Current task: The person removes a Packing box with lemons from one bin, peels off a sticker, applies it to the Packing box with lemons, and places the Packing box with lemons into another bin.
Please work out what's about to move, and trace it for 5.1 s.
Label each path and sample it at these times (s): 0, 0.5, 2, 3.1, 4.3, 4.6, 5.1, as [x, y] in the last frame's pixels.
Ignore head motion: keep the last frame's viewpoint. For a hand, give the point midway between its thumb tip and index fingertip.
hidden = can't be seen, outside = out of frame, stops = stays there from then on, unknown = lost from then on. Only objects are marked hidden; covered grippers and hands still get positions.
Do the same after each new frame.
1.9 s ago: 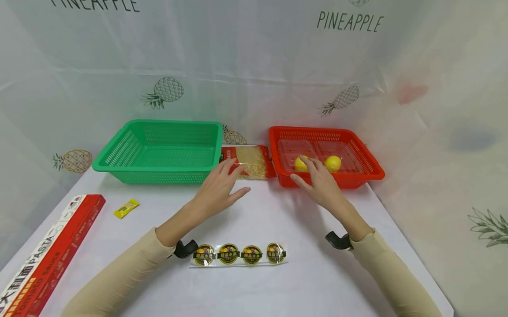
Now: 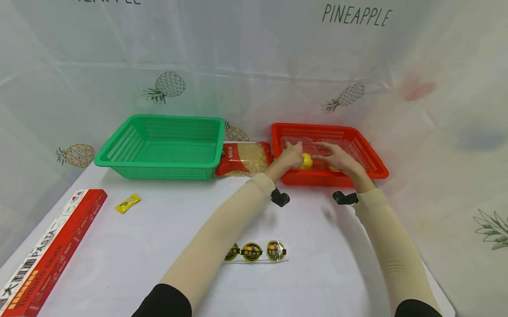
clear plastic box with lemon: [304, 154] [304, 153] [302, 145] [290, 151] [286, 154] [275, 159] [259, 171]
left hand: [304, 151] [303, 159] [301, 139] [283, 145] [269, 155] [255, 163] [233, 171]
right hand: [315, 151] [314, 153] [317, 142] [311, 143] [304, 135] [300, 142] [294, 159]

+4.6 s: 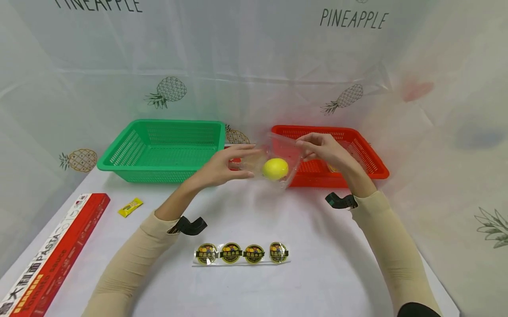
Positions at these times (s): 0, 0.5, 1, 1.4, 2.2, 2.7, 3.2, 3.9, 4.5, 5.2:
clear plastic box with lemon: [275, 160] [260, 172] [252, 190] [249, 199] stops
left hand: [256, 164] [234, 173] [222, 185] [217, 191] [217, 192] [220, 191] stops
right hand: [300, 144] [294, 160] [288, 184] [282, 193] [272, 201] [274, 198] [274, 198] [286, 230] [287, 252] [276, 251]

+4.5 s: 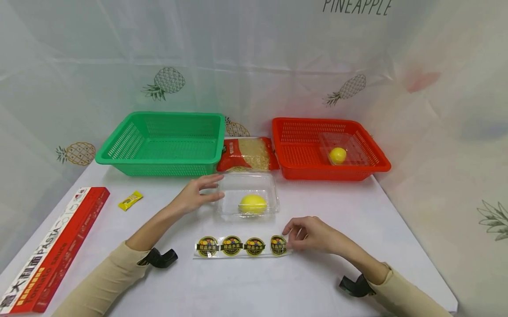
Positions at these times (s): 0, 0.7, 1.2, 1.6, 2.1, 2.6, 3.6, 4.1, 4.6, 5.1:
round black and gold sticker: [279, 245] [278, 245] [281, 246] [281, 242] [277, 235] [277, 221] [256, 187] [250, 185] stops
left hand: [222, 186] [222, 187] [222, 187] [222, 187] [223, 187] [223, 186] [226, 185] [241, 183] stops
right hand: [288, 246] [277, 246] [279, 243] [279, 239] [281, 232] [280, 218] [257, 183] [251, 180] [249, 180] [254, 186]

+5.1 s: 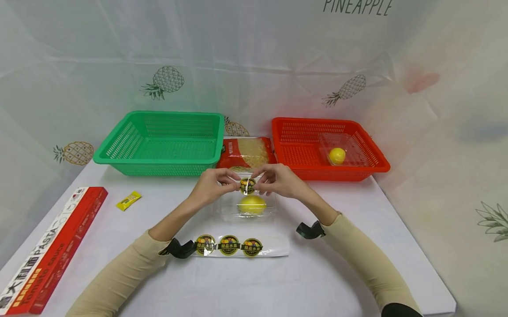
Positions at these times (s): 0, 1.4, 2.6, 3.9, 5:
clear plastic box with lemon: [247, 196] [247, 197] [248, 196] [247, 187] [220, 149]
round black and gold sticker: [248, 186] [247, 189] [248, 189] [246, 179] [221, 138]
left hand: [239, 185] [241, 190] [238, 182] [229, 174] [199, 139]
right hand: [254, 186] [254, 191] [264, 191] [280, 178] [243, 146]

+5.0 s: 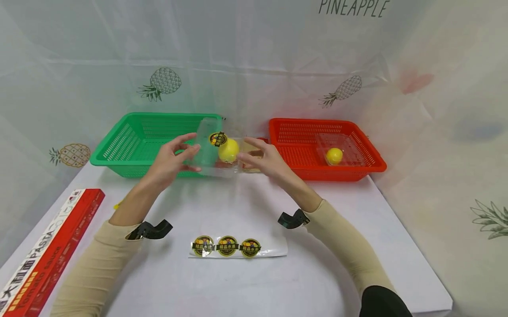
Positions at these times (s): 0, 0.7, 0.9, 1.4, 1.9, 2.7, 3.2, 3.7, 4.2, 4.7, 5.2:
clear plastic box with lemon: [217, 150] [199, 137] [193, 135] [189, 138] [190, 141] [191, 146] stops
round black and gold sticker: [218, 139] [198, 125] [191, 124] [188, 131] [189, 134] [192, 140] stops
left hand: [196, 140] [175, 126] [170, 125] [168, 133] [170, 134] [172, 142] [172, 142] [188, 130] [242, 137] [291, 146] [326, 156]
right hand: [240, 146] [214, 134] [206, 133] [199, 139] [199, 142] [200, 147] [199, 144] [220, 141] [275, 145] [326, 145] [350, 147]

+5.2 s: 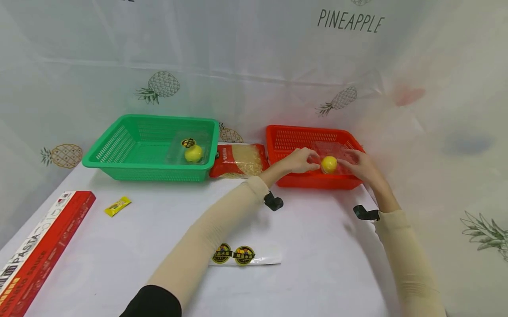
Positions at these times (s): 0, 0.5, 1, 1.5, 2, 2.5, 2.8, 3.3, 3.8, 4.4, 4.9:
clear plastic box with lemon: [332, 158] [332, 157] [328, 157] [324, 156] [324, 154] [322, 151] [321, 150] [317, 148] [306, 152] [284, 165] [267, 178]
left hand: [322, 163] [324, 165] [323, 162] [317, 160] [317, 153] [313, 145] [312, 140] [303, 139] [289, 141] [258, 154] [241, 163]
right hand: [346, 155] [349, 155] [344, 156] [342, 157] [341, 153] [341, 146] [341, 145] [341, 140] [336, 137] [312, 154] [297, 166]

